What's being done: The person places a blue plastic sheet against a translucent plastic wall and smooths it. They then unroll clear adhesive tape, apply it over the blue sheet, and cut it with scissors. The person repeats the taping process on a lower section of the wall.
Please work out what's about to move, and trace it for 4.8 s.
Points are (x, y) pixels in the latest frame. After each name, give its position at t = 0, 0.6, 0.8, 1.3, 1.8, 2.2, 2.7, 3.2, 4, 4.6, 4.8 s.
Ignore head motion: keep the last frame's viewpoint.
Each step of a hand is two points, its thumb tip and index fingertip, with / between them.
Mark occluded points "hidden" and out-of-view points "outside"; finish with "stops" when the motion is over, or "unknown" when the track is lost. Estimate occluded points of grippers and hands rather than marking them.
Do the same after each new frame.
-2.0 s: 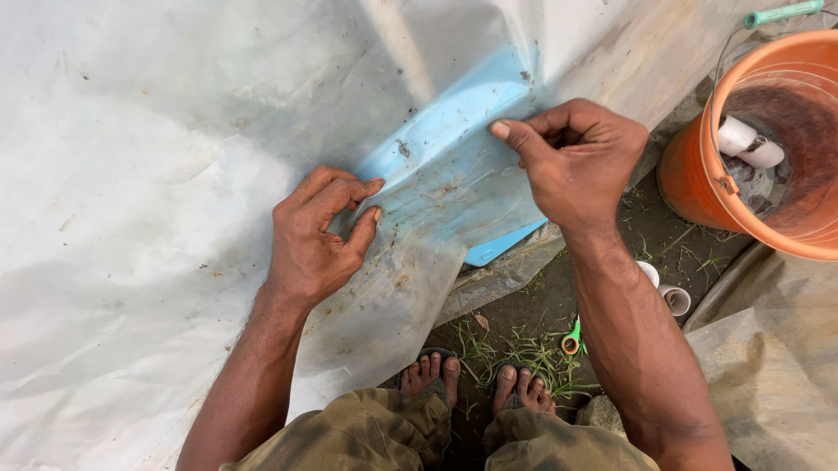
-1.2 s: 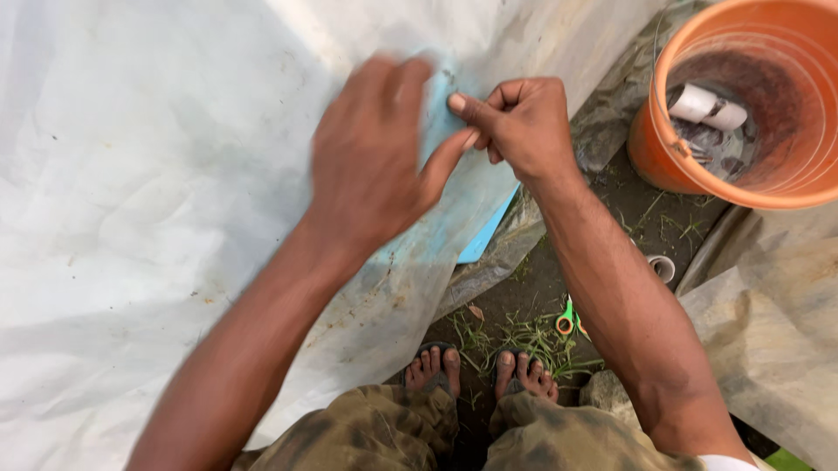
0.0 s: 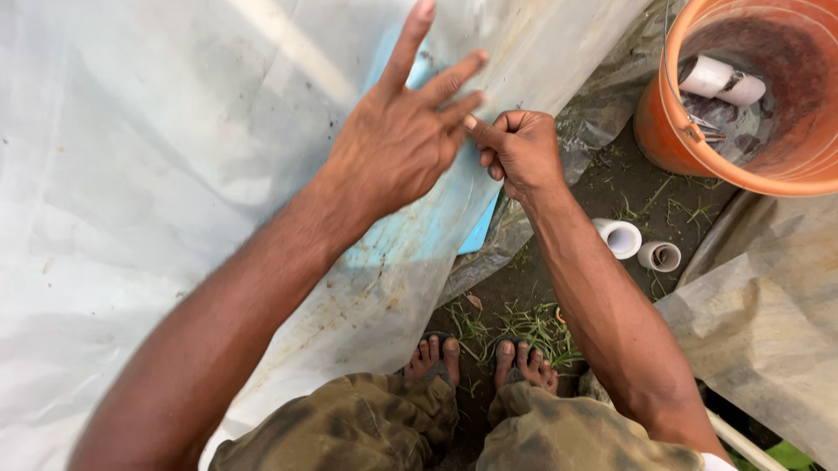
green-handled scissors: (582, 300) (582, 300) (582, 300) (582, 300) (582, 300) (587, 280) (590, 290) (594, 312) stops
large translucent plastic sheet: (308, 164) (297, 167) (293, 169) (327, 129) (306, 143) (311, 147) (311, 147) (303, 165) (308, 178) (333, 199) (333, 199)
left hand: (450, 127)/(448, 112) (451, 139)/(453, 124) (450, 139)/(456, 124) (469, 139)/(485, 116) (413, 269)/(436, 212) (370, 292)/(362, 283) (419, 279)/(428, 261) (476, 234)/(496, 188) (449, 253)/(434, 247) (473, 371)/(445, 341) (481, 378)/(467, 341)
right hand: (471, 124)/(493, 149) (441, 193)/(459, 219) (430, 213)/(447, 239) (414, 232)/(444, 253) (494, 271)/(505, 293) (572, 296)/(591, 285) (577, 300)/(593, 290) (507, 279)/(517, 250) (533, 285)/(538, 287) (607, 288)/(681, 265) (605, 269)/(679, 240)

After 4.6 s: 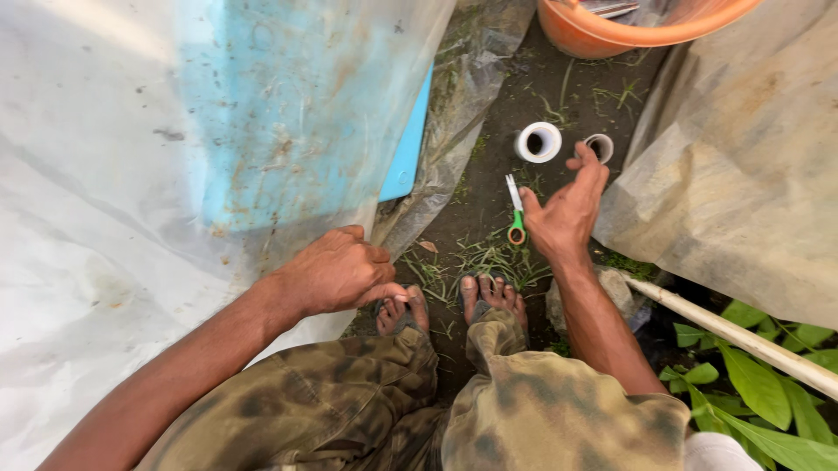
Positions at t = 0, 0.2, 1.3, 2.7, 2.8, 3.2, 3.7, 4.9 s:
small roll of clear tape: (597, 148) (597, 148) (605, 153) (454, 211) (451, 214) (437, 205) (432, 205) (438, 232)
left hand: (399, 302)/(371, 282) (405, 304)/(391, 276) (425, 289)/(427, 254) (434, 250)/(433, 221) (429, 242)/(432, 224) (415, 235)/(411, 218) (414, 231)/(409, 220) (422, 252)/(419, 231)
right hand: (526, 190)/(582, 144) (518, 173)/(571, 120) (529, 156)/(569, 115) (460, 231)/(471, 185) (458, 245)/(475, 185) (608, 373)/(513, 376) (537, 339)/(516, 335) (446, 222)/(448, 221)

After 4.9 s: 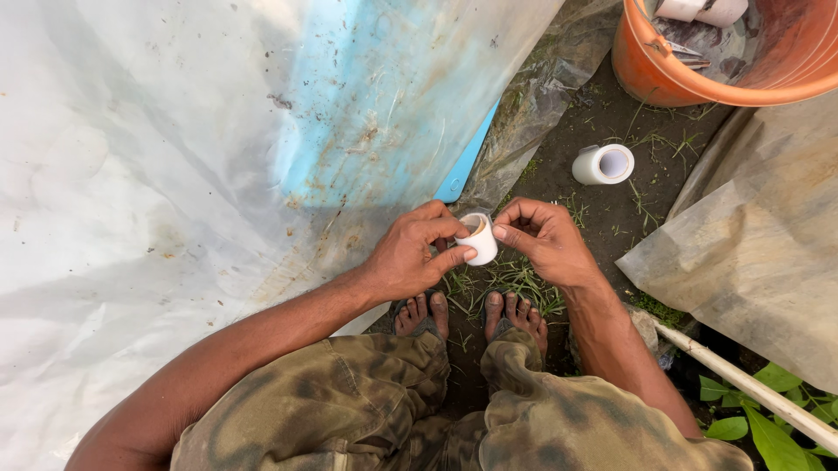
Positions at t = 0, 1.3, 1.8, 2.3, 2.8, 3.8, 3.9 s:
small roll of clear tape: (477, 239) (459, 256) (457, 241) (465, 235) (463, 230) (444, 198) (442, 195)
left hand: (473, 257)/(471, 236) (458, 266)/(439, 271) (460, 264)/(441, 254) (456, 263)/(457, 244) (459, 256)/(454, 242) (447, 215)/(444, 204) (444, 212)/(442, 199)
right hand: (496, 232)/(497, 231) (519, 219)/(518, 224) (502, 218)/(508, 208) (501, 198)/(508, 200) (482, 181)/(490, 185) (442, 119)/(460, 107) (441, 115)/(461, 105)

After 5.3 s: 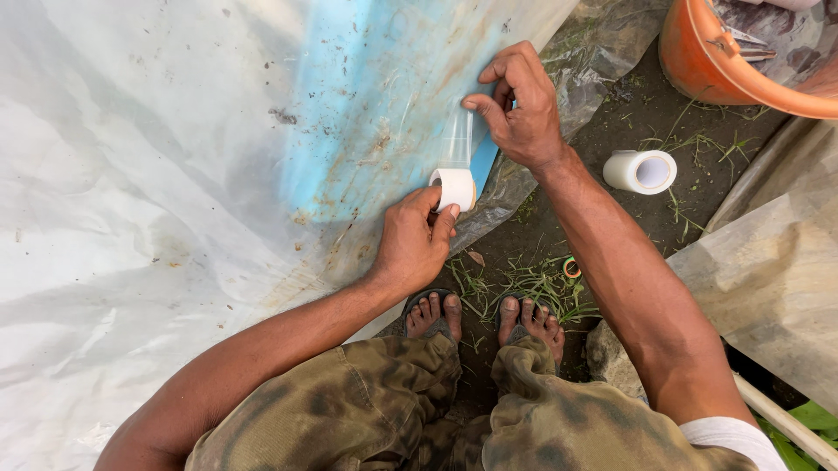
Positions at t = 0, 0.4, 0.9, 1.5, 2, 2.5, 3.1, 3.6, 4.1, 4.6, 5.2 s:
right hand: (462, 102)/(485, 83) (465, 104)/(486, 87) (448, 110)/(481, 87) (437, 141)/(480, 85) (442, 120)/(477, 95) (454, 119)/(475, 86) (445, 138)/(473, 96) (445, 150)/(469, 111) (437, 152)/(465, 124) (429, 167)/(459, 121) (429, 166)/(460, 120)

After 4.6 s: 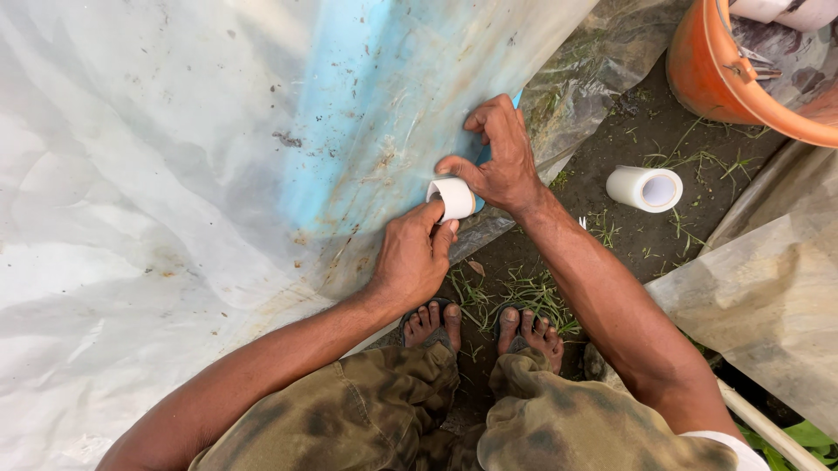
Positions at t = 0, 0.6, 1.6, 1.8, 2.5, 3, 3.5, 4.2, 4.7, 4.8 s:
small roll of clear tape: (450, 199) (450, 208) (450, 210) (449, 208) (449, 212) (448, 211) (454, 214) stops
green-handled scissors: (583, 226) (583, 226) (583, 226) (583, 226) hidden hidden hidden (593, 250) (588, 249) (560, 253)
left hand: (454, 223)/(453, 219) (452, 227)/(454, 223) (457, 226)/(456, 220) (455, 225)/(453, 221) (455, 233)/(448, 238) (457, 228)/(446, 235) (462, 230)/(450, 235) (463, 231)/(450, 239) (455, 233)/(444, 239) (455, 231)/(443, 239)
right hand: (434, 175)/(467, 129) (434, 173)/(469, 127) (434, 178)/(471, 116) (433, 188)/(469, 117) (435, 171)/(477, 120) (450, 188)/(473, 126) (482, 125)/(492, 127) (588, 274)/(610, 255) (593, 275)/(587, 248) (568, 274)/(554, 246)

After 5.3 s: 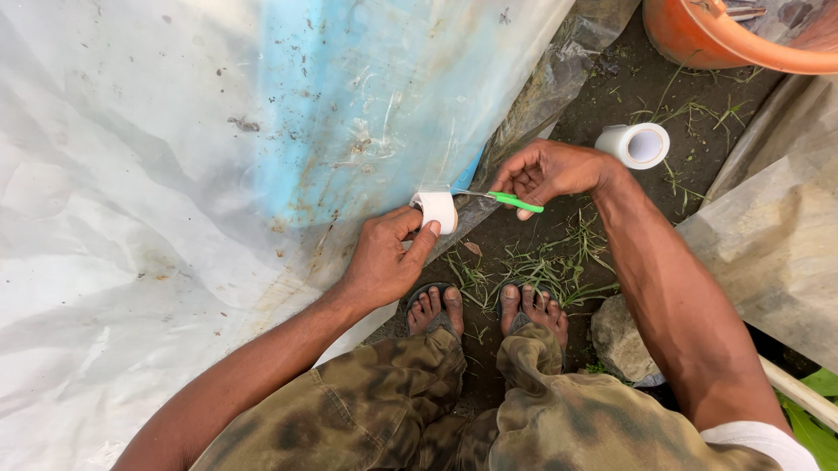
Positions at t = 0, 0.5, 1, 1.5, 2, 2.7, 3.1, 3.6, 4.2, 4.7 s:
small roll of clear tape: (435, 212) (436, 215) (436, 218) (435, 223) (447, 281) (441, 295) (436, 297) (428, 294) (458, 282) (489, 229)
green-handled scissors: (498, 198) (482, 194) (471, 195) (462, 199) (489, 223) (526, 225) (526, 225) (526, 225) (536, 239) (527, 239)
left hand: (435, 226)/(428, 233) (435, 229)/(428, 237) (433, 231)/(431, 237) (429, 233)/(432, 233) (438, 281)/(420, 286) (431, 299)/(427, 301) (428, 303)/(421, 305) (424, 301)/(427, 295) (451, 274)/(456, 284) (479, 224)/(486, 234)
right hand: (522, 216)/(494, 197) (513, 205)/(483, 187) (500, 207)/(473, 189) (490, 212)/(461, 191) (507, 233)/(485, 218) (460, 183)/(479, 195) (413, 180)/(451, 180) (450, 174)/(470, 177) (505, 247)/(505, 225) (524, 232)/(521, 216)

